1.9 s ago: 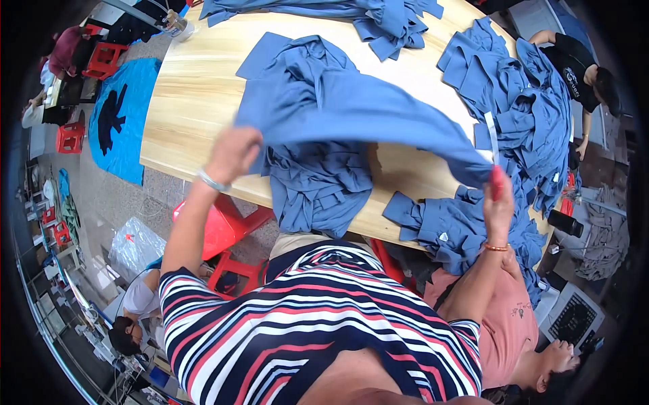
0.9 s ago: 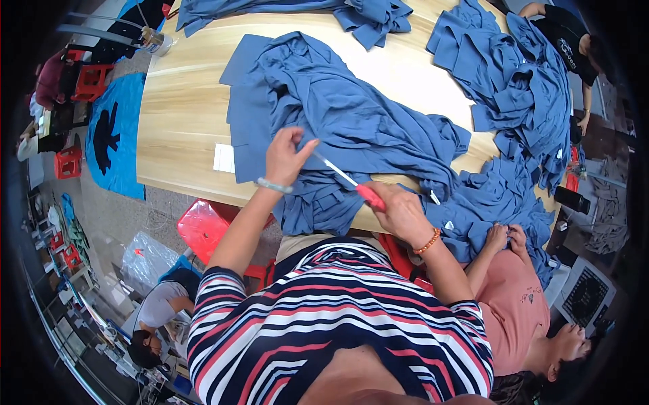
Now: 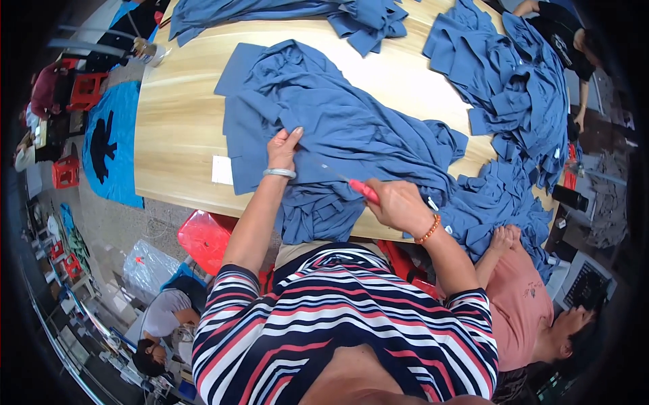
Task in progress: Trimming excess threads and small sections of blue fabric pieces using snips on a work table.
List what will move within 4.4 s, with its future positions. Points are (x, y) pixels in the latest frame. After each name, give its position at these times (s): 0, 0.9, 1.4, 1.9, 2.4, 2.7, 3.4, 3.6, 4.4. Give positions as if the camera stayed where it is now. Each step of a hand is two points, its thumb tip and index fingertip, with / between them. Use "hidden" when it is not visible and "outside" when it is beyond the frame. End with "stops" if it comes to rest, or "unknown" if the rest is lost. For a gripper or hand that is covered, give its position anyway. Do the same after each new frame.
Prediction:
red-handled tool with long metal tip: (350, 182) (524, 232) (551, 207) (333, 206) (338, 198) (361, 199) (354, 219) (351, 217) hidden
blue long-sleeved shirt: (365, 140) (507, 193) (498, 186) (498, 186) (498, 186) (498, 186) (498, 186) (498, 186) hidden
blue long-sleeved shirt: hidden (317, 155) (303, 146) (306, 149) (307, 149) (307, 152) (312, 155) (313, 154) (494, 195)
left hand: (300, 127)/(298, 130) (439, 261)/(457, 241) (260, 165)/(257, 167) (275, 171)/(271, 173) (284, 186)/(274, 170) (281, 196)/(275, 189) (297, 155)/(302, 154) (296, 159)/(301, 156) (450, 279)/(460, 274)
right hand: (369, 199)/(372, 190) (521, 230)/(531, 230) (528, 211)/(531, 211) (349, 223)/(351, 204) (351, 220)/(351, 201) (372, 221)/(373, 202) (370, 239)/(372, 221) (368, 236)/(372, 220) (508, 234)/(518, 228)

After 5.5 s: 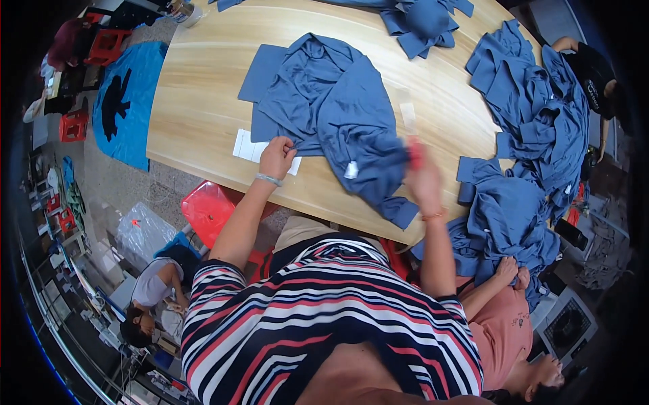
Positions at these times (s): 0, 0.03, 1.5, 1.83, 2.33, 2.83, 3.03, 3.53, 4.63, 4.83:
red-handled tool with long metal tip: (413, 142) (438, 140) (362, 168) (343, 186) (348, 185) (357, 190) (351, 187) hidden (512, 208) (524, 178)
blue long-sleeved shirt: (340, 113) (341, 114) (357, 104) (362, 109) (358, 109) (373, 126) (369, 120) (493, 225) (490, 210) (490, 210)
bunch of blue shirts: (515, 89) (515, 89) (515, 89) (515, 89) (515, 89) (515, 89) (515, 89) (515, 89) (515, 89) (518, 105)
left hand: (295, 149)/(291, 143) (294, 150)/(290, 143) (311, 150)/(305, 141) (314, 139)/(310, 142) (305, 134)/(301, 141) (308, 135)/(310, 100) (288, 100)/(293, 82) (472, 278)/(500, 274) (491, 85)/(527, 74) (492, 76)/(507, 71)
right hand: (407, 163)/(411, 147) (430, 163)/(437, 146) (373, 191)/(379, 181) (355, 206)/(365, 199) (358, 207)/(367, 200) (366, 211)/(375, 204) (359, 208)/(369, 201) (461, 229)/(467, 224) (506, 217)/(513, 205) (517, 189)/(524, 178)

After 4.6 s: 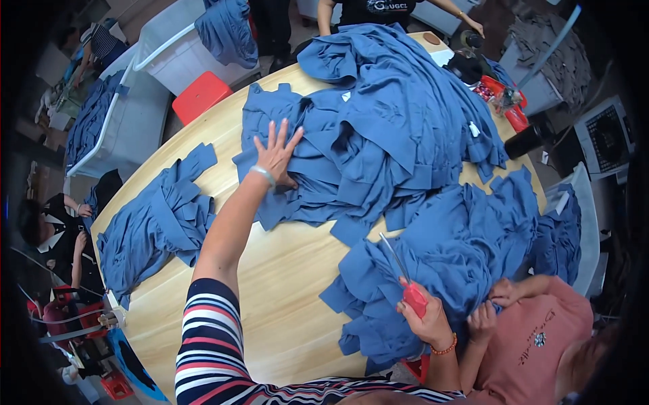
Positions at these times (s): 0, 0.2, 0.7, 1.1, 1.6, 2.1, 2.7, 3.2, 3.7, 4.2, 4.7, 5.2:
red-handled tool with long metal tip: (407, 283) (383, 253) (368, 148) (399, 138) (402, 141) (361, 178) (273, 295) (317, 336) (261, 378) (259, 391) (258, 376) (243, 375)
bunch of blue shirts: (340, 157) (336, 152) (323, 197) (330, 221) (307, 263) (247, 319) (240, 339) (239, 346) stops
left hand: (290, 186)/(297, 128) (287, 171)/(292, 144) (292, 234)/(295, 211) (286, 287)/(286, 269) (237, 364)/(233, 350) (197, 384)/(190, 375) (217, 355)/(211, 342) outside (230, 345)/(228, 343) (226, 353)/(227, 351) (220, 345)/(222, 346) (224, 347)/(225, 346)
right hand: (404, 303)/(405, 280) (382, 279)/(382, 251) (365, 161)/(374, 159) (397, 153)/(407, 149) (399, 155)/(411, 149) (364, 203)/(364, 181) (282, 313)/(278, 289) (320, 352)/(321, 338) (277, 391)/(275, 381) (277, 403)/(269, 394) (275, 389)/(273, 379) (258, 387)/(259, 377)

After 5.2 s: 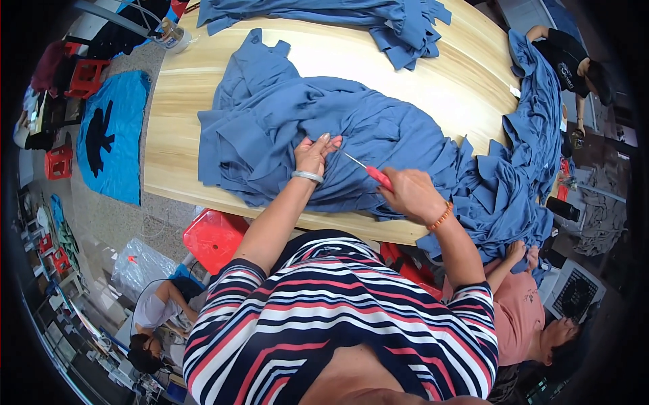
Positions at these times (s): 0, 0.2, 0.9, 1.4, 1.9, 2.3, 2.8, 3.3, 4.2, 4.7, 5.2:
red-handled tool with long metal tip: (367, 168) (375, 184) (378, 192) (335, 197) (410, 99) (452, 42) (399, 146) (406, 150) (310, 162) (348, 174) (303, 164)
blue long-sleeved shirt: (360, 135) (356, 135) (351, 139) (363, 138) (368, 48) outside outside outside outside hidden hidden
blue long-sleeved shirt: hidden hidden hidden hidden (336, 146) (336, 146) (325, 144) (329, 139) (354, 145) (346, 148) (358, 137)
left hand: (328, 133)/(327, 133) (324, 141)/(325, 142) (251, 161)/(248, 158) (229, 186)/(219, 179) (102, 35)/(98, 31) outside (253, 173)/(261, 160) (219, 109)/(220, 106) (263, 126)/(258, 122) (280, 127)/(279, 123) (270, 139)/(271, 131)
right hand: (379, 190)/(388, 180) (387, 207)/(392, 193) (390, 212)/(390, 197) (352, 208)/(351, 190) (473, 112)/(479, 97) (459, 67)/(457, 59) (406, 170)/(405, 146) (409, 172)/(411, 151) (326, 182)/(330, 165) (361, 194)/(361, 173) (318, 178)/(326, 172)

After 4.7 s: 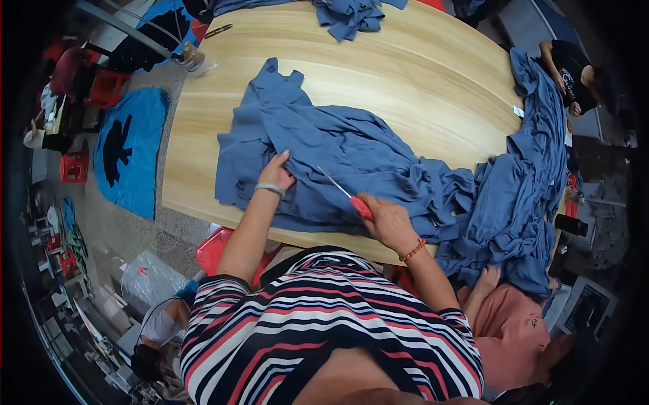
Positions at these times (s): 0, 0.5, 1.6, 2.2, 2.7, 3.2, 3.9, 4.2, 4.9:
red-handled tool with long metal tip: (351, 197) (309, 187) (348, 209) (332, 231) (307, 223) (344, 208) (392, 187) (365, 159) (394, 180)
blue long-sleeved shirt: (350, 172) (364, 163) (366, 173) (347, 177) (367, 180) (486, 203) (496, 211) stops
blue long-sleeved shirt: hidden hidden hidden hidden hidden (400, 194) (326, 167) (322, 168) (331, 160)
left hand: (290, 152)/(290, 148) (282, 163)/(283, 155) (289, 181)/(293, 181) (283, 199)/(278, 193) (275, 175)/(277, 175) (425, 295)/(441, 286) (262, 185)/(253, 172) (255, 180)/(247, 179) (289, 152)/(285, 150)
right hand: (363, 216)/(363, 196) (323, 201)/(331, 195) (359, 232)/(363, 219) (346, 247)/(348, 234) (324, 245)/(330, 234) (477, 240)/(485, 227) (396, 206)/(402, 182) (376, 178)/(374, 159) (397, 199)/(398, 178)

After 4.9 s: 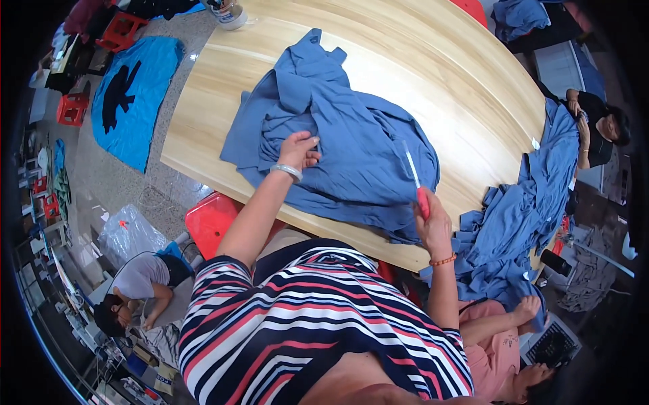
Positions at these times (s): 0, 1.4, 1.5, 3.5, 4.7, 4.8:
red-handled tool with long metal tip: (419, 188) (367, 192) (364, 191) (327, 206) (337, 198) (360, 180)
blue long-sleeved shirt: (355, 152) (357, 153) (356, 151) (356, 147) (370, 154) (349, 166)
left hand: (316, 135)/(309, 132) (309, 175)/(304, 161) (310, 177)/(306, 161) (296, 159)/(295, 155) (315, 140)/(307, 123) (305, 173)/(294, 141)
right hand: (418, 207)/(423, 188) (373, 210)/(375, 191) (371, 211)/(373, 193) (338, 224)/(342, 210) (348, 216)/(348, 197) (362, 189)/(367, 166)

